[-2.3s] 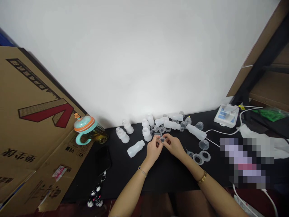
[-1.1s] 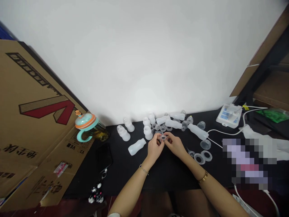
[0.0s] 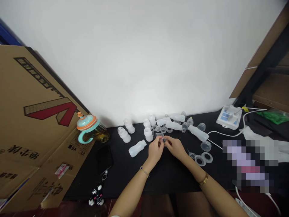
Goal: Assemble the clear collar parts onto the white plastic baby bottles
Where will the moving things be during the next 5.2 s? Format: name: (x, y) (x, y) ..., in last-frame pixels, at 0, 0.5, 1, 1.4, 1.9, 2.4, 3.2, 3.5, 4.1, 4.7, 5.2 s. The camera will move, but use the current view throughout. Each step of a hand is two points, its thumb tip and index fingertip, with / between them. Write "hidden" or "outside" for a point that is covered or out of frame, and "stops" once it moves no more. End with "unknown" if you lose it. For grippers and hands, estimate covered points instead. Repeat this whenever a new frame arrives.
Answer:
left hand: (163, 140)/(164, 140) (162, 139)/(164, 140) (163, 140)/(163, 138) (163, 140)/(163, 138) (162, 139)/(164, 139) (161, 138)/(162, 135) (163, 139)/(163, 134) (164, 140)/(164, 135) (164, 142)/(165, 138) (162, 139)/(161, 139) (163, 142)/(160, 149)
right hand: (165, 141)/(162, 139) (165, 140)/(162, 139) (165, 141)/(162, 138) (166, 141)/(161, 138) (165, 140)/(161, 139) (163, 140)/(162, 132) (163, 140)/(163, 134) (165, 142)/(163, 136) (167, 144)/(164, 138) (166, 144)/(163, 135) (165, 143)/(165, 145)

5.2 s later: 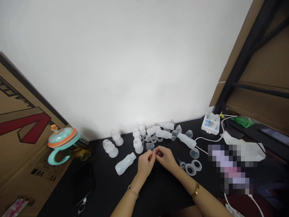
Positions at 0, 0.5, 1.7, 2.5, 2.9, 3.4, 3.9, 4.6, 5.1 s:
white plastic baby bottle: (163, 134) (163, 134) (163, 134) (164, 134) (162, 135) (163, 134) (161, 141) (154, 150) (148, 146)
left hand: (154, 152)/(150, 161) (161, 159)/(158, 164) (162, 160)/(160, 165) (162, 161)/(160, 166) (162, 161)/(160, 166) (159, 156)/(160, 157) (156, 153)/(150, 143) (158, 155)/(153, 146) (150, 150)/(146, 142)
right hand: (156, 154)/(156, 156) (163, 141)/(165, 144) (168, 140)/(168, 138) (169, 140)/(171, 134) (169, 138)/(168, 135) (169, 137)/(169, 136) (169, 136)/(171, 132) (162, 145)/(162, 138) (155, 155)/(153, 148)

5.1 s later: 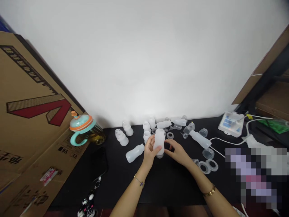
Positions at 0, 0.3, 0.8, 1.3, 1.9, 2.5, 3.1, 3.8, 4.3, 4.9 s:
clear collar with nipple: (160, 155) (160, 154) (165, 149) (170, 144) (171, 141) (170, 142) stops
white plastic baby bottle: (159, 141) (154, 139) (154, 139) (155, 140) (161, 142) stops
left hand: (161, 145)/(156, 136) (152, 140)/(155, 135) (149, 138)/(157, 136) (151, 138)/(159, 137) (160, 141)/(162, 140) (163, 143)/(162, 139) (166, 148)/(160, 140) (160, 147)/(159, 141) (164, 146)/(157, 140) (162, 143)/(162, 140)
right hand: (165, 150)/(163, 142) (159, 157)/(157, 150) (164, 148)/(163, 145) (171, 142)/(168, 141) (174, 136)/(172, 136) (173, 138)/(171, 137) (172, 141)/(169, 140) (169, 144)/(166, 141) (170, 142)/(168, 139) (172, 141)/(169, 136)

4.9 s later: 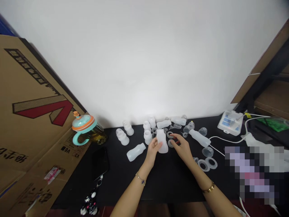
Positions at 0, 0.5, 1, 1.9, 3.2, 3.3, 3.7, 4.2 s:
clear collar with nipple: (171, 143) (171, 143) (172, 143) (173, 139) (179, 138) (179, 138) (177, 138) (176, 138)
white plastic baby bottle: (162, 141) (161, 140) (161, 141) (162, 142) (164, 145) (165, 144) (167, 147) (168, 148)
left hand: (163, 141)/(163, 139) (159, 139)/(162, 138) (161, 141)/(162, 137) (163, 142)/(162, 138) (166, 146)/(165, 140) (167, 146)/(165, 141) (169, 148)/(169, 144) (170, 149)/(170, 146)
right hand: (172, 140)/(170, 135) (171, 141)/(169, 137) (172, 140)/(170, 139) (178, 133)/(175, 133) (182, 132)/(181, 130) (183, 131)/(181, 130) (181, 131)/(179, 131) (179, 132)/(176, 132)

